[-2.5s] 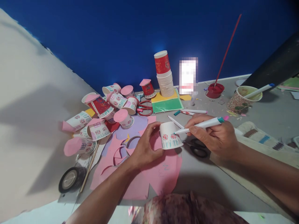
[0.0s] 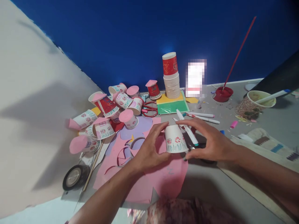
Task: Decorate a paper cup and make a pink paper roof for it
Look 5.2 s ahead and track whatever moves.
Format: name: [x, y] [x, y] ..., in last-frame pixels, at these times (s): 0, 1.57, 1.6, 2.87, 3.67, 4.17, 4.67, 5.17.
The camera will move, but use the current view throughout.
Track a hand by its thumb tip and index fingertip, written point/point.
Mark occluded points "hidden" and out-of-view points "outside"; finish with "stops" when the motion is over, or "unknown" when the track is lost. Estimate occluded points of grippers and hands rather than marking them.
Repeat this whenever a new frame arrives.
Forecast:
white paper cup with drawn flowers: [175, 139] [163, 128] [162, 128] [169, 134] [171, 135] [170, 137] stops
white marker with teal end: [187, 128] [200, 118] [202, 116] [203, 129] [202, 129] [200, 132] [198, 136] [202, 136]
right hand: [183, 154]/[178, 123] [198, 117]/[193, 119] [200, 116]/[194, 118] [189, 130]/[187, 133] [188, 130]/[188, 133] [187, 133]/[186, 135] [185, 137]/[184, 139] [188, 137]/[186, 140]

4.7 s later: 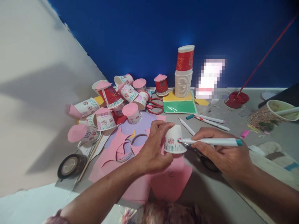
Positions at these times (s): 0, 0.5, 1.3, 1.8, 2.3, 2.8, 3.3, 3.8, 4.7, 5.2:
white paper cup with drawn flowers: [174, 139] [174, 139] [176, 140] [176, 140] [177, 139] [177, 139] [177, 139] [178, 139] [180, 140] [184, 140]
white marker with teal end: [211, 142] [215, 143] [216, 141] [216, 140] [216, 142] [216, 143] [215, 143] [219, 141] [229, 135] [200, 131]
left hand: [169, 153]/[176, 127] [168, 153]/[176, 126] [168, 152]/[177, 128] [168, 152]/[177, 128] [166, 152]/[176, 128] [167, 153]/[176, 128] [167, 152]/[176, 128] [167, 153]/[177, 128] [170, 151]/[177, 126] [182, 158]/[178, 122]
right hand: [194, 141]/[193, 143] [198, 141]/[196, 144] [198, 140]/[197, 143] [199, 140]/[198, 144] [200, 141]/[198, 145] [199, 141]/[197, 146] [199, 141]/[197, 146] [201, 140]/[200, 145] [209, 133]/[205, 132] [186, 157]/[187, 123]

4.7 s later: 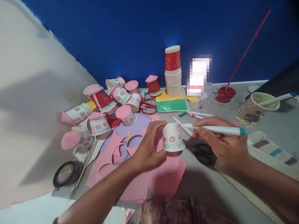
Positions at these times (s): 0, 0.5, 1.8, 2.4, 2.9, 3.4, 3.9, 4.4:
white marker with teal end: [214, 129] [190, 127] [200, 143] [203, 139] [203, 139] [204, 137] [202, 139] [199, 140]
left hand: [164, 149]/[168, 125] [175, 155]/[169, 121] [166, 150]/[169, 127] [166, 149]/[169, 127] [166, 149]/[170, 127] [166, 149]/[171, 127] [165, 151]/[173, 128] [165, 153]/[172, 129]
right hand: [197, 128]/[193, 128] [179, 154]/[177, 121] [187, 143]/[182, 145] [189, 139]/[185, 142] [189, 139]/[184, 142] [189, 138]/[186, 140] [188, 139]/[184, 142] [187, 140]/[183, 142]

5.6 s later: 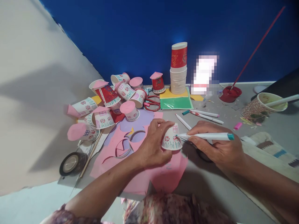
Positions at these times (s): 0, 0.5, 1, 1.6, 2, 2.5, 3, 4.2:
white marker with teal end: [205, 136] [208, 139] [203, 141] [211, 133] [206, 136] [208, 136] [209, 136] [219, 125]
right hand: [191, 136]/[187, 138] [192, 138]/[188, 142] [190, 141]/[186, 144] [197, 132]/[195, 137] [193, 136]/[189, 139] [194, 135]/[191, 139] [195, 135]/[192, 138] [202, 124]/[197, 123]

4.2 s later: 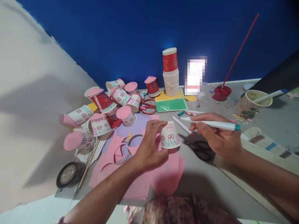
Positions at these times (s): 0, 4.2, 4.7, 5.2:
white paper cup with drawn flowers: [170, 135] [175, 124] [175, 124] [181, 113]
white marker with teal end: [210, 124] hidden hidden [177, 126]
right hand: [195, 125]/[191, 124] [187, 133]/[176, 111] [176, 146]/[177, 112] [184, 123]/[183, 110]

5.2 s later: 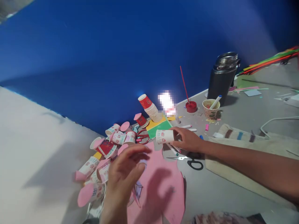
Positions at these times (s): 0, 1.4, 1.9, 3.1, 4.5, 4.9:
white paper cup with drawn flowers: [165, 136] [147, 144] [149, 150] [146, 143] [141, 143] [138, 143]
right hand: [172, 143]/[169, 132] [176, 148]/[176, 144] [170, 149]/[154, 132] [189, 167]/[180, 157] [177, 149]/[177, 144] [167, 147]/[166, 144]

